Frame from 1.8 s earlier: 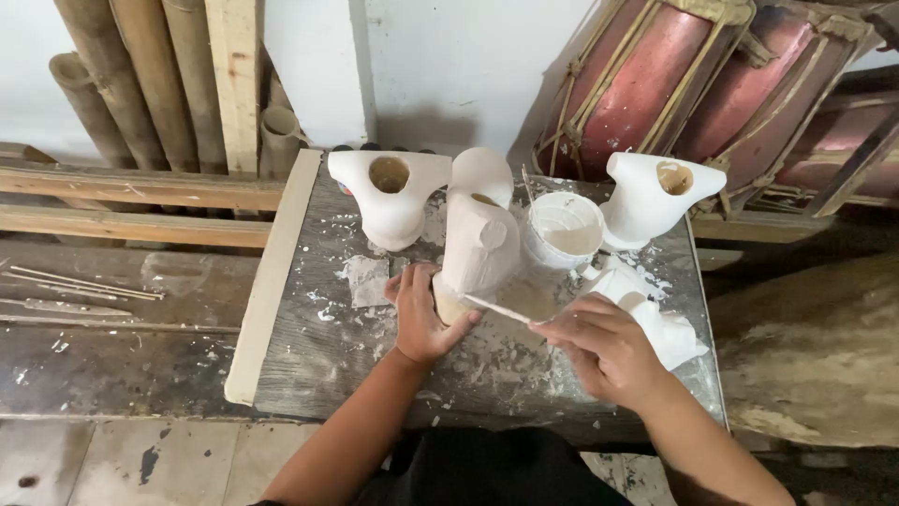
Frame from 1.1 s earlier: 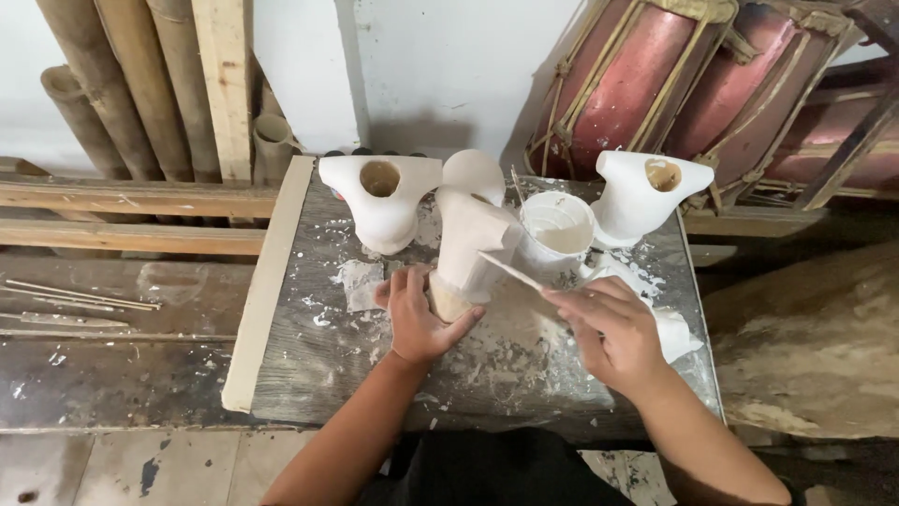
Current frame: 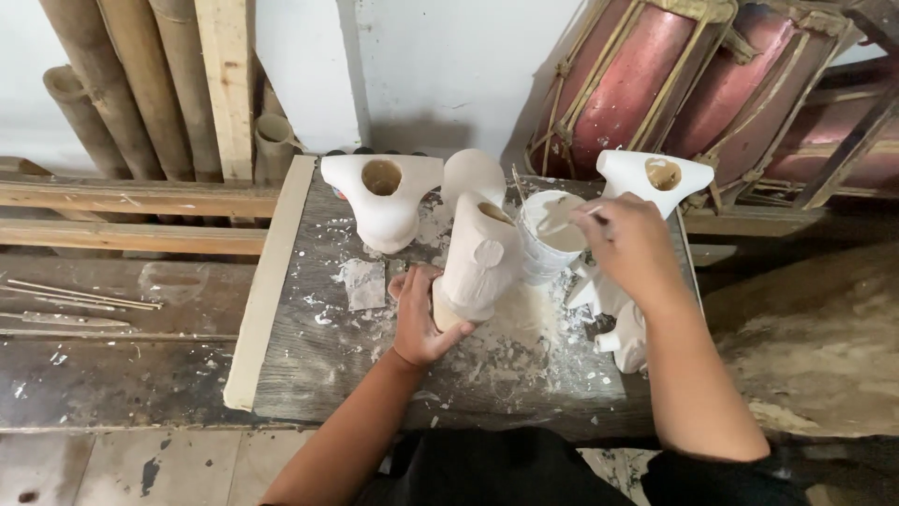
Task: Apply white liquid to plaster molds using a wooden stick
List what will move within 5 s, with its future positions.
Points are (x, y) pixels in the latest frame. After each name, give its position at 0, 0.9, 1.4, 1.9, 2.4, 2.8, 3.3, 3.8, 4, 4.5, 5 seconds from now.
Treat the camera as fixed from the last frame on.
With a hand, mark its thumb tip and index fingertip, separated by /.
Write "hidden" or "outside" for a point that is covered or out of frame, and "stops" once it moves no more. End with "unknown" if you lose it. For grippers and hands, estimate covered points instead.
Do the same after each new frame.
torso-shaped plaster mold: (479, 259) (490, 263) (496, 256) (494, 254) (491, 255) (489, 254) (492, 255) (490, 255) (491, 255) (493, 256) (498, 260)
thin white-coated wooden stick: (579, 219) (636, 227) (615, 250) (573, 314) (550, 327) (549, 330) (548, 327) (552, 300) (545, 306) (612, 248) (587, 214)
left hand: (473, 332)/(442, 280) (491, 329)/(453, 284) (493, 321)/(458, 285) (492, 323)/(461, 281) (486, 322)/(456, 282) (486, 322)/(459, 282) (485, 323)/(459, 280) (483, 323)/(458, 283) (484, 325)/(459, 282) (485, 327)/(460, 284) (495, 336)/(462, 284)
right hand: (580, 217)/(584, 221) (649, 219)/(668, 216) (643, 271)/(643, 261) (569, 318)/(568, 331) (544, 337)/(539, 344) (545, 342)/(539, 349) (544, 342)/(538, 344) (555, 323)/(550, 326) (541, 329)/(541, 330) (620, 250)/(634, 231) (600, 201)/(617, 194)

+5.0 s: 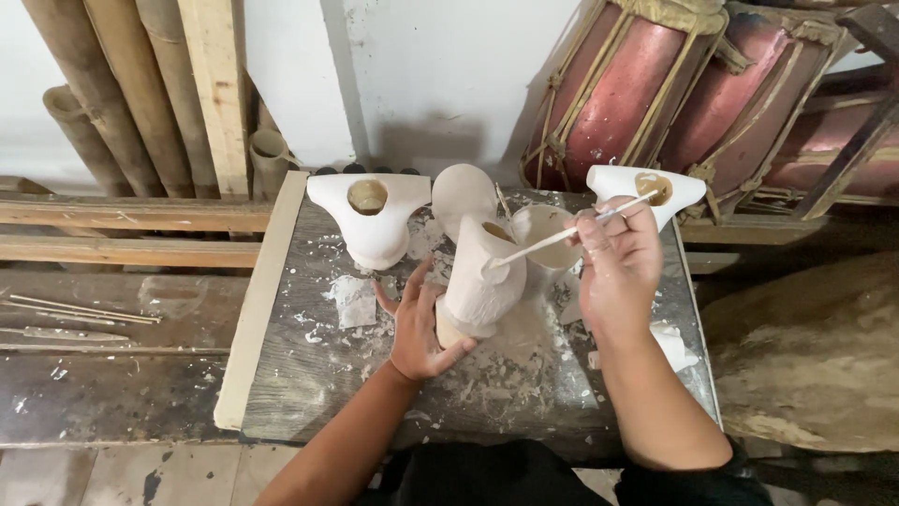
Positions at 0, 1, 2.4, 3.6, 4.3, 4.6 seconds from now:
torso-shaped plaster mold: (485, 277) (486, 281) (484, 277) (493, 275) (502, 268) (511, 266)
thin white-coated wooden stick: (573, 231) (599, 261) (584, 313) (572, 334) (599, 318) (608, 303)
left hand: (480, 355)/(449, 301) (485, 367)/(455, 301) (477, 361)/(452, 298) (486, 348)/(456, 297) (494, 350)/(467, 289) (499, 343)/(469, 289)
right hand: (586, 218)/(603, 211) (603, 246)/(627, 251) (565, 310)/(588, 320) (576, 356)/(580, 360) (581, 316)/(592, 331) (591, 310)/(610, 319)

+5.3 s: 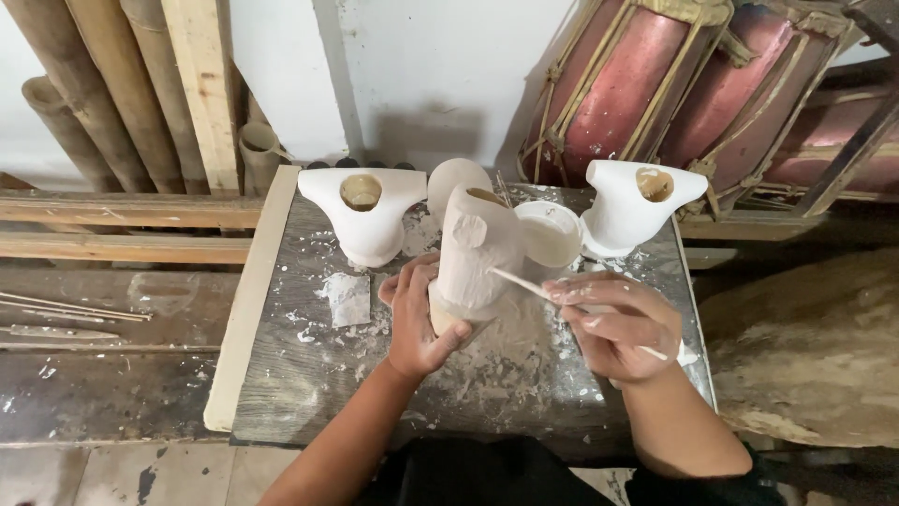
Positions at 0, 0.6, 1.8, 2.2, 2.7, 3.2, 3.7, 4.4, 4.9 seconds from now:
thin white-coated wooden stick: (577, 312) (550, 315) (547, 318) (532, 329) (552, 309) (521, 332) (535, 326) (512, 333) (537, 320)
right hand: (563, 317)/(577, 332) (539, 320)/(545, 329) (533, 325)/(541, 335) (524, 332)/(528, 344) (544, 318)/(552, 329) (519, 339)/(515, 346) (530, 341)/(531, 345) (515, 349)/(513, 355) (535, 328)/(535, 339)

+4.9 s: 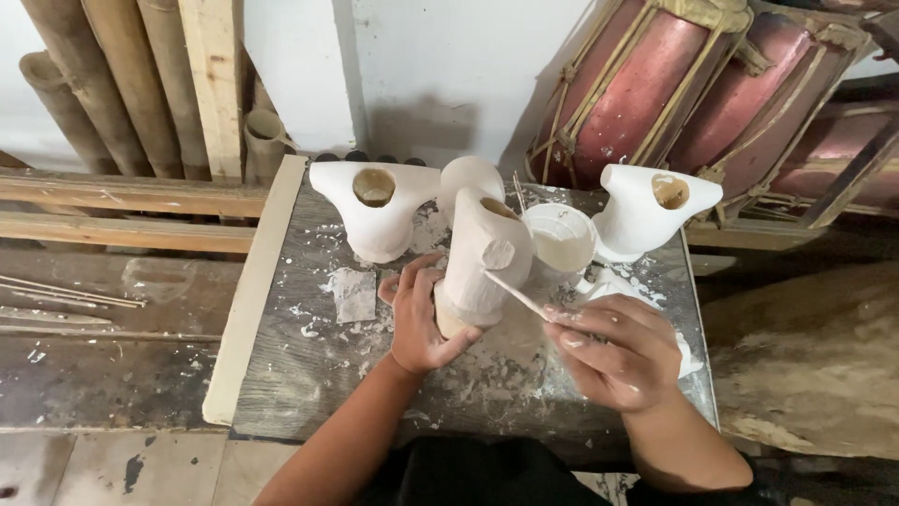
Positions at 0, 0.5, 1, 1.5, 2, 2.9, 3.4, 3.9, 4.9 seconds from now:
torso-shaped plaster mold: (486, 259) (479, 257) (473, 257) (470, 256) (473, 260) (494, 277) (489, 277) (492, 291) (482, 290)
thin white-coated wooden stick: (556, 326) (532, 338) (562, 321) (544, 338) (560, 325) (572, 238) (611, 250) (657, 225) (642, 306)
left hand: (481, 343)/(445, 286) (477, 339)/(442, 283) (473, 341)/(441, 280) (469, 342)/(442, 281) (470, 345)/(441, 284) (482, 365)/(456, 291) stops
right hand: (553, 333)/(555, 345) (529, 350)/(529, 359) (561, 327)/(562, 342) (539, 342)/(542, 358) (563, 342)/(569, 353) (575, 253)/(560, 244) (590, 251)/(589, 244) (720, 204)/(710, 202) (725, 303)/(710, 295)

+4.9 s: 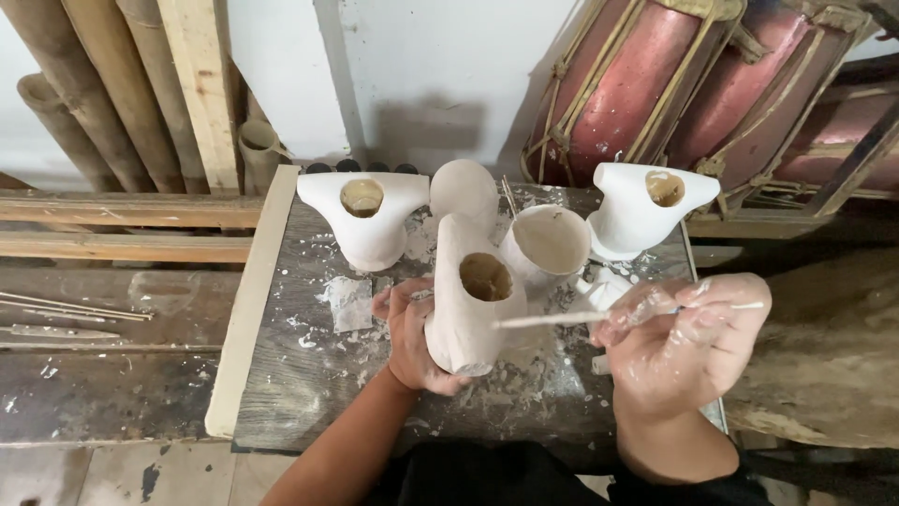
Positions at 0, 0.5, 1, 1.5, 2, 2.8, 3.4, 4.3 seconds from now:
thin white-coated wooden stick: (628, 313) (619, 305) (607, 279) (600, 268) (632, 290) (620, 263) (612, 314) (619, 312)
right hand: (710, 311)/(697, 300) (696, 300)/(685, 295) (574, 297)/(578, 282) (574, 281)/(575, 272) (572, 299)/(578, 281) (617, 273)/(613, 265) (612, 316)/(589, 313) (615, 311)/(595, 306)

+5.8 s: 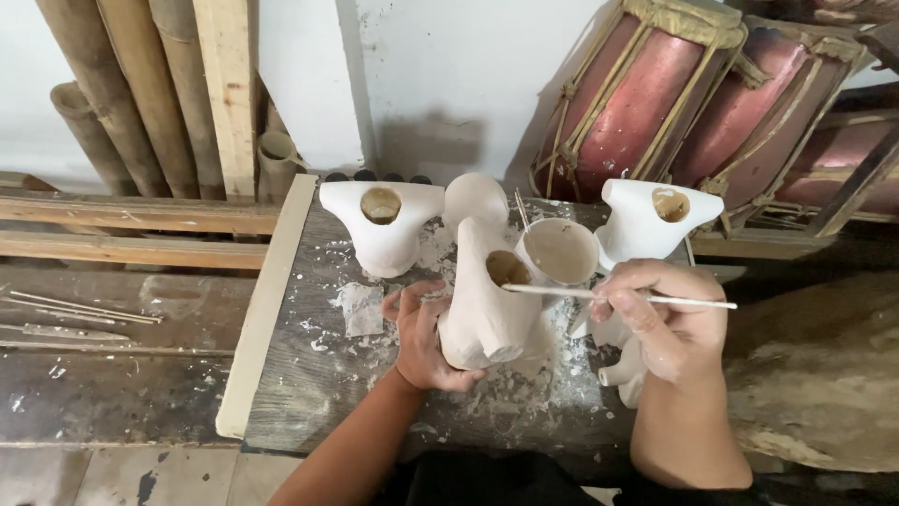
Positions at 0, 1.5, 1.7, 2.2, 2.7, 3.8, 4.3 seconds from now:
thin white-coated wooden stick: (620, 297) (627, 338) (626, 309) (629, 332) (620, 339) (631, 329) (628, 346)
right hand: (620, 298)/(604, 301) (629, 337)/(608, 337) (624, 310)/(603, 302) (625, 328)/(604, 328) (620, 341)/(599, 341) (629, 328)/(610, 329) (626, 348)/(603, 346)

